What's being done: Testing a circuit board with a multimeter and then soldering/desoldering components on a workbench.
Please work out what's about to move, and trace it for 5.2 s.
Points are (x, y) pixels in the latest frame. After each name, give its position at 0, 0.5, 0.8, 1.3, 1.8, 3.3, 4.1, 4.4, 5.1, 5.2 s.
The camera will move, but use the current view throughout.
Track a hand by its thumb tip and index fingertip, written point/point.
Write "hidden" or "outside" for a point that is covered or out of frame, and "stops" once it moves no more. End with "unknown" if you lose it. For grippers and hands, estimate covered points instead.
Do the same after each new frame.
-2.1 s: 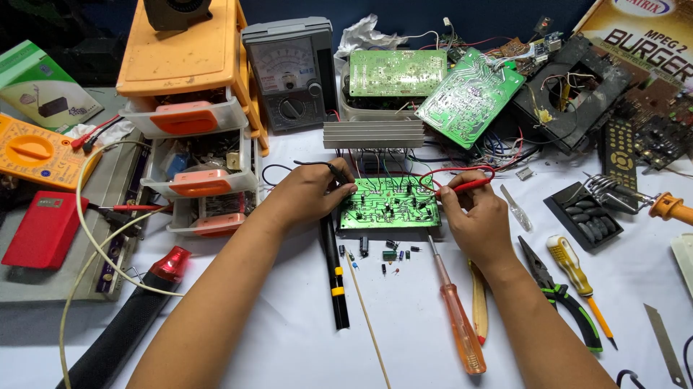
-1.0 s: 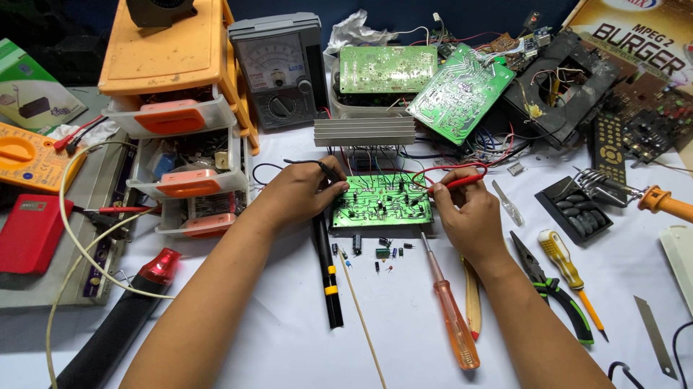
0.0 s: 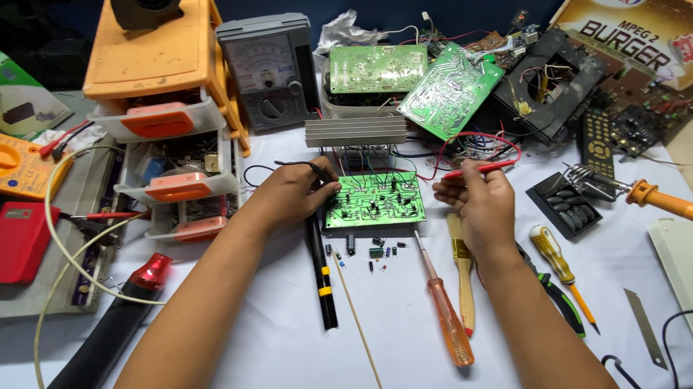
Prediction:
red multimeter probe: (476, 170) (457, 177) (454, 178) (454, 178) (452, 180) (449, 187) stops
right hand: (467, 164)/(465, 167) (434, 172)/(439, 175) (436, 174)/(437, 179) (435, 175)/(437, 180) (434, 178)/(439, 182) (431, 187)/(432, 185) stops

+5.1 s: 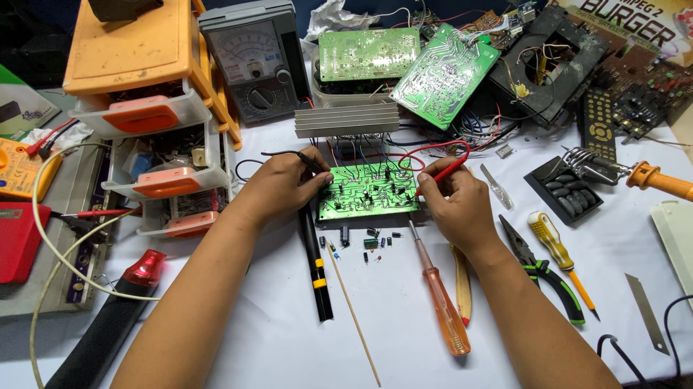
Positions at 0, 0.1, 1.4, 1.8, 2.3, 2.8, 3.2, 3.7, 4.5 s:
red multimeter probe: (442, 175) (443, 175) (442, 176) (441, 176) (442, 176) (431, 182) (427, 185) (423, 185) (420, 185)
right hand: (425, 176)/(426, 171) (425, 176)/(426, 171) (424, 177)/(426, 171) (423, 178)/(426, 171) (423, 176)/(425, 176) (411, 183)/(413, 179) (406, 184)/(408, 177) stops

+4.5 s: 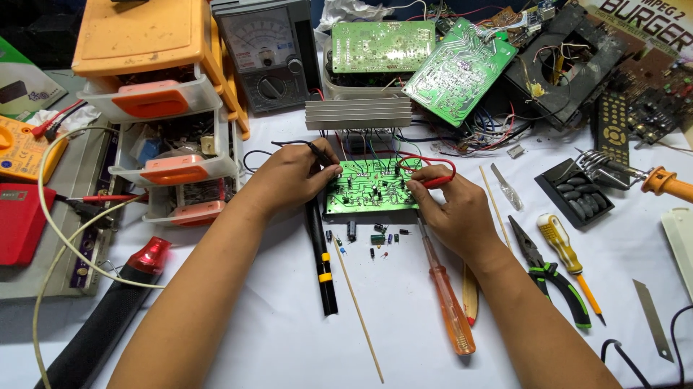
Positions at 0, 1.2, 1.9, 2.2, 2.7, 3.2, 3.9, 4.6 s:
left hand: (334, 170)/(332, 164) (335, 168)/(334, 163) (345, 171)/(343, 165) stops

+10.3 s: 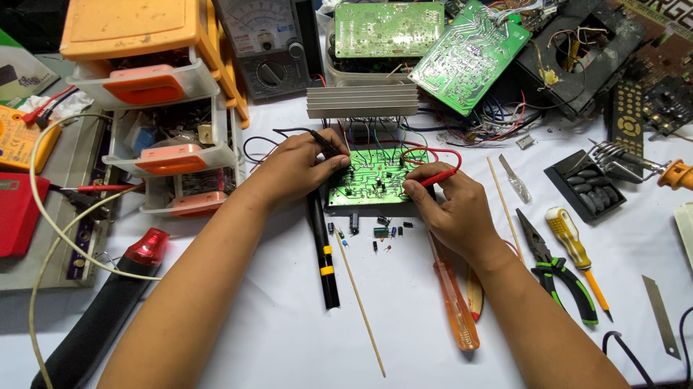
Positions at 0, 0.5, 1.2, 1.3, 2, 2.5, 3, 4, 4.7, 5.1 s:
red multimeter probe: (434, 179) (433, 178) (433, 179) (432, 179) (427, 180) (427, 183) (417, 186) (418, 185) (472, 153) (479, 151)
right hand: (410, 181)/(407, 175) (409, 180)/(407, 176) (409, 179)/(406, 175) (408, 179)/(406, 175) (404, 182)/(402, 174) (404, 184)/(400, 177) (394, 187)/(391, 179) (394, 189)/(393, 184) (457, 151)/(456, 141) (471, 144)/(469, 139)

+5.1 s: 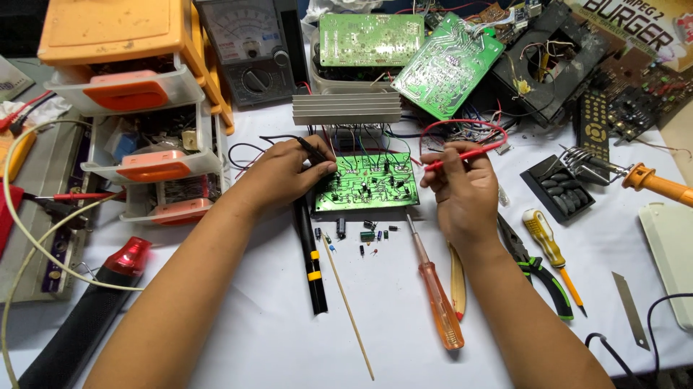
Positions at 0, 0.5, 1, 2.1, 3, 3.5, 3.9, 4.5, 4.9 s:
red multimeter probe: (459, 157) (432, 168) (374, 187) (385, 175) (411, 302) (410, 314) stops
black multimeter probe: (312, 151) (312, 151) (310, 150) (311, 151) (259, 188) (290, 206) hidden hidden hidden
left hand: (334, 166)/(334, 160) (335, 165)/(333, 159) (334, 164)/(332, 159) (334, 165)/(333, 158) (260, 214)/(252, 181) (287, 237)/(276, 223) (364, 191)/(374, 187) (368, 176)/(378, 172) (368, 176)/(380, 171)
right hand: (452, 150)/(449, 146) (419, 168)/(405, 165) (386, 185)/(372, 178) (395, 180)/(375, 167) (416, 314)/(418, 301) (563, 220)/(570, 230) (421, 231)/(405, 215) (513, 217)/(510, 214) (684, 200)/(679, 209)

